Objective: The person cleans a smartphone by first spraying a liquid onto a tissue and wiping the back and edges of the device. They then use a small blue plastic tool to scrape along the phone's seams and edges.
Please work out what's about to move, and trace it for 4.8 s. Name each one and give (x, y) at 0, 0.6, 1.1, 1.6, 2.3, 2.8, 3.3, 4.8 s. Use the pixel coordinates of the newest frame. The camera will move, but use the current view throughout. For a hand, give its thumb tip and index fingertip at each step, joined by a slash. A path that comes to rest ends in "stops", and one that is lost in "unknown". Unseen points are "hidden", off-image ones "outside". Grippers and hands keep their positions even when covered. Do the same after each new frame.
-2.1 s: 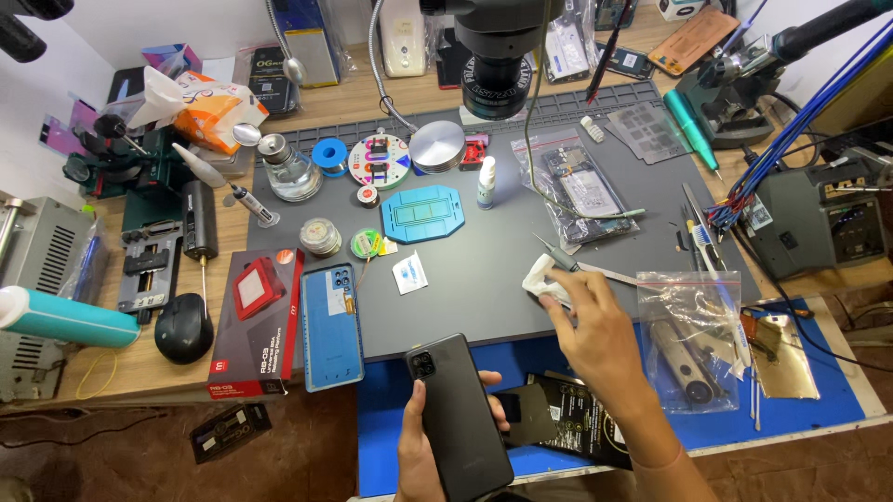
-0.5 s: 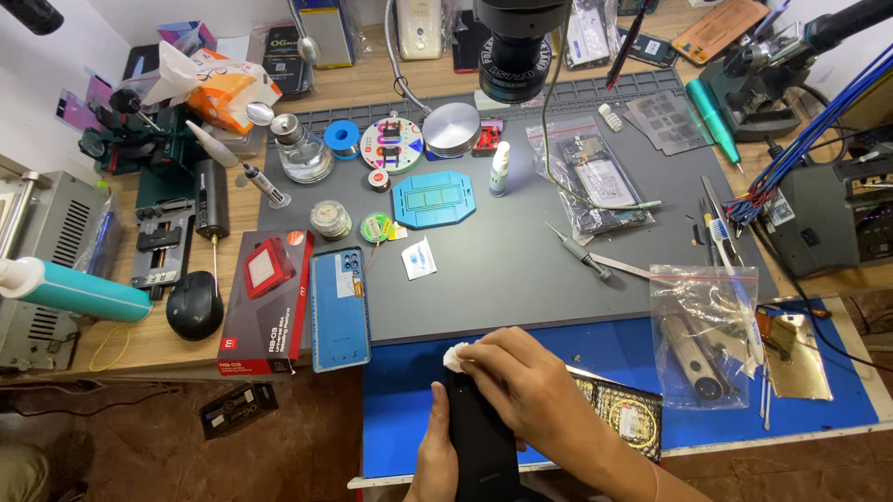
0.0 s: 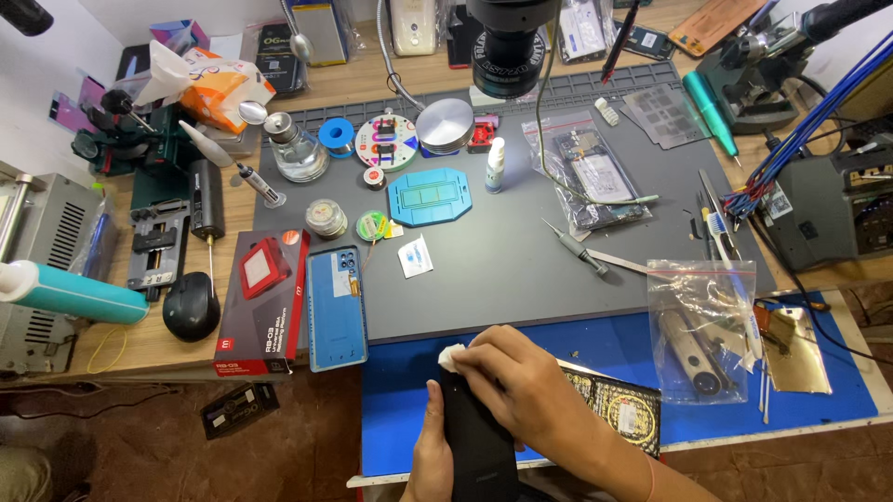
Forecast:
black smartphone: (477, 430) (466, 421) (474, 428) (479, 436) (460, 425) (472, 425) (473, 430) (461, 319)
crumpled white tissue: (452, 357) (475, 361) (471, 360) (451, 361) (533, 291) (566, 294) (575, 310) (522, 274)
left hand: (430, 384)/(473, 363) (417, 380)/(471, 345) (422, 385)/(466, 369) (435, 388)/(477, 367) (412, 376)/(477, 345) (427, 401)/(473, 349) (444, 449)/(479, 367) (460, 326)/(451, 290)
right hand: (459, 373)/(455, 362) (486, 369)/(481, 357) (472, 372)/(473, 364) (454, 386)/(451, 370) (545, 298)/(527, 276) (576, 305)/(569, 281) (569, 320)/(569, 292) (497, 377)/(479, 332)

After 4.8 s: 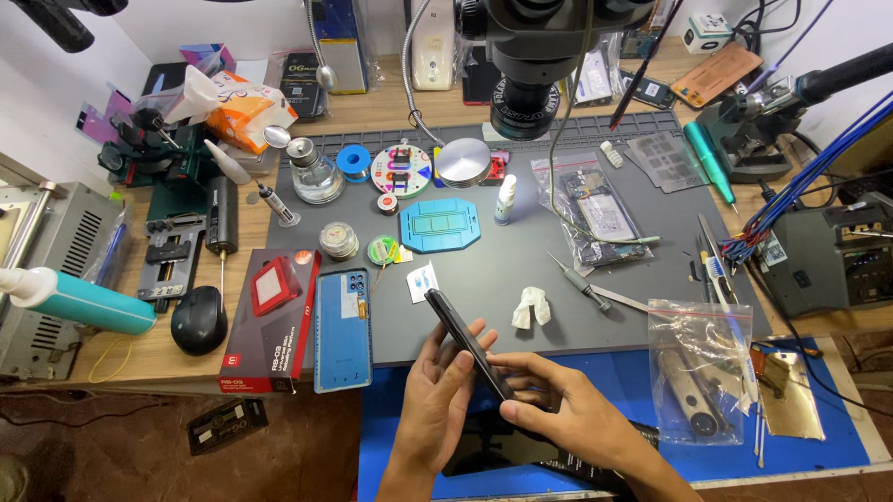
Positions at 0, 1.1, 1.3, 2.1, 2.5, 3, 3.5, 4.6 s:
left hand: (469, 353)/(459, 316) (456, 365)/(458, 312) (458, 366)/(461, 312) (459, 355)/(463, 312) (449, 341)/(453, 316) (465, 362)/(454, 315) (478, 370)/(462, 319) (471, 357)/(430, 297)
right hand: (502, 406)/(485, 359) (500, 415)/(486, 360) (501, 410)/(488, 355) (502, 414)/(482, 360) (499, 404)/(495, 356) (501, 404)/(496, 370) stops

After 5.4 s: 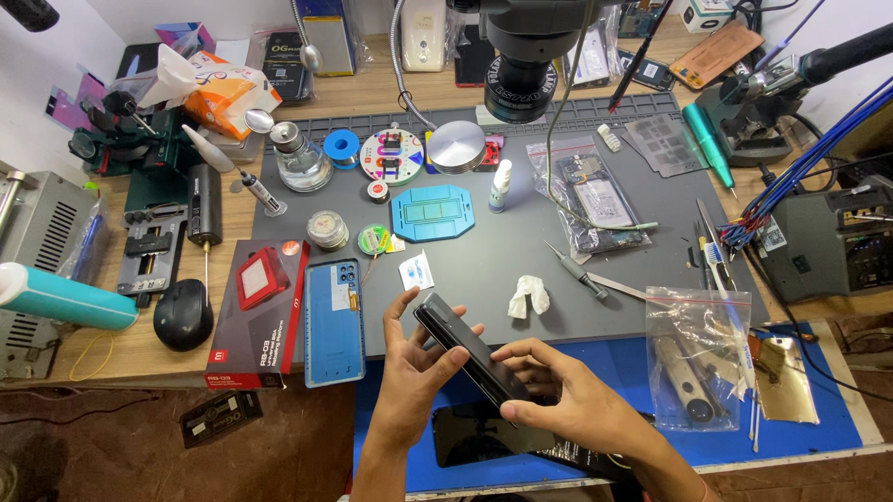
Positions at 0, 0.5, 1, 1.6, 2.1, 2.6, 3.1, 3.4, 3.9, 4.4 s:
black smartphone: (470, 354) (466, 355) (450, 346) (444, 345) (444, 346) (445, 348) (455, 331) (448, 329) (455, 335) (457, 346)
left hand: (465, 350)/(421, 295) (445, 336)/(424, 296) (420, 330)/(399, 299) (411, 329)/(395, 300) (400, 327)/(394, 301) (402, 328)/(398, 300) (453, 336)/(389, 286) (457, 336)/(388, 287) (466, 341)/(397, 289) (464, 352)/(407, 286)
right hand: (500, 410)/(492, 366) (514, 397)/(492, 353) (518, 389)/(510, 360) (521, 381)/(511, 354) (521, 377)/(515, 353) (523, 380)/(517, 357) (506, 366)/(505, 337) (496, 353)/(497, 339) (490, 356)/(487, 332) (494, 380)/(484, 332)

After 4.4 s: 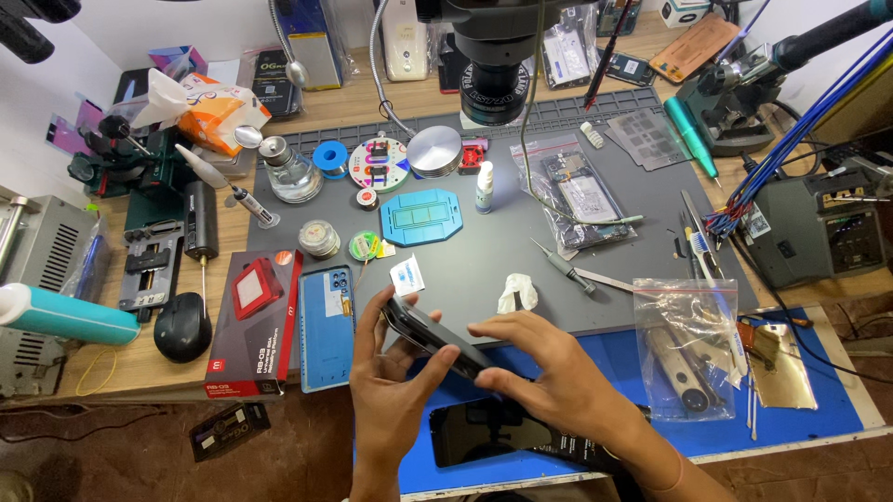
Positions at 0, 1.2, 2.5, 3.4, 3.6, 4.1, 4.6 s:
black smartphone: (442, 344) (458, 353) (476, 328) (459, 326) (461, 330) (460, 330) (435, 315)
left hand: (449, 351)/(392, 289) (491, 393)/(460, 320) (494, 342)/(478, 301) (474, 339)/(429, 294) (478, 343)/(436, 297) (474, 346)/(437, 295) (466, 353)/(404, 288)
right hand: (479, 376)/(468, 330) (489, 436)/(473, 317) (525, 316)/(535, 326) (511, 346)/(518, 337) (509, 348)/(527, 350) (512, 342)/(529, 351) (557, 316)/(538, 348)

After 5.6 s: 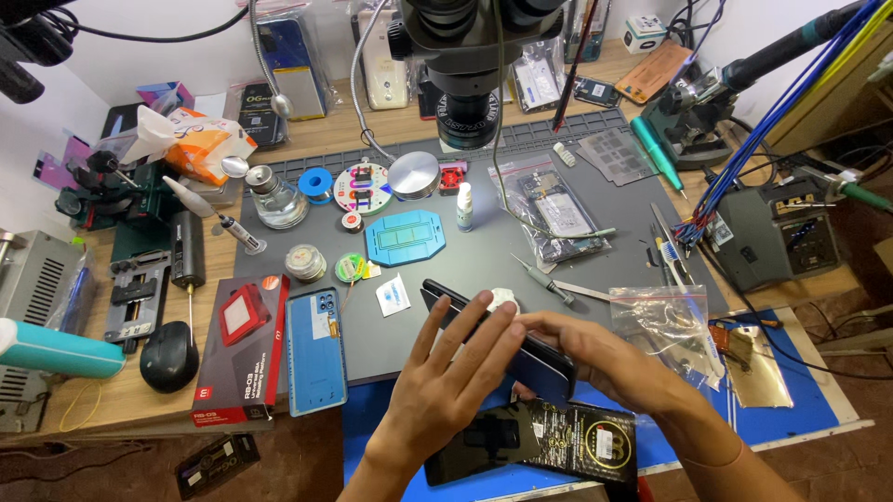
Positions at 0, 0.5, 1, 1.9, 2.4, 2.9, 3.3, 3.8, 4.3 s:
black smartphone: (500, 342) (484, 369) (474, 346) (414, 342) (401, 336) (402, 337) (401, 337) (394, 339) (383, 336)
left hand: (514, 362)/(519, 329) (495, 392)/(519, 373) (433, 337)/(394, 285) (395, 332)/(345, 289) (399, 334)/(339, 288) (410, 342)/(345, 290) (412, 342)/(346, 289) (414, 348)/(325, 299) (415, 343)/(337, 300)
right hand: (564, 333)/(502, 329) (519, 401)/(477, 372) (498, 399)/(475, 339) (451, 366)/(446, 346) (435, 346)/(447, 352) (417, 344)/(421, 341) (419, 345)/(421, 339) (408, 345)/(406, 327) (403, 337)/(412, 335)

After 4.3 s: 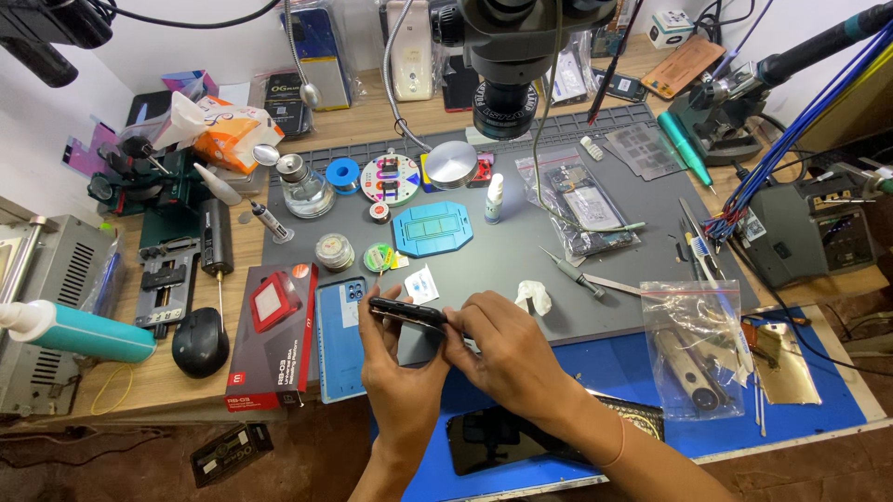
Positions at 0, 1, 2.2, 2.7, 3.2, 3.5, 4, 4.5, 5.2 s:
black smartphone: (426, 325) (433, 331) (443, 353) (452, 356) (443, 363) (452, 369) (469, 357) (468, 369) (480, 374)
small blue pry tool: hidden hidden hidden hidden (593, 252) (608, 249) (595, 289) (551, 356) (555, 360)
left hand: (456, 332)/(378, 288) (444, 331)/(384, 284) (417, 318)/(424, 297) (424, 314)/(440, 303) (426, 322)/(429, 297) (443, 329)/(432, 293) (494, 352)/(448, 303) (508, 376)/(446, 324) (510, 374)/(491, 344)
right hand: (446, 325)/(455, 324) (468, 340)/(458, 322) (599, 264)/(582, 262) (593, 257)/(569, 243) (589, 265)/(584, 248) (594, 263)/(601, 253) (571, 302)/(570, 293) (523, 362)/(519, 355) (527, 364)/(526, 359)

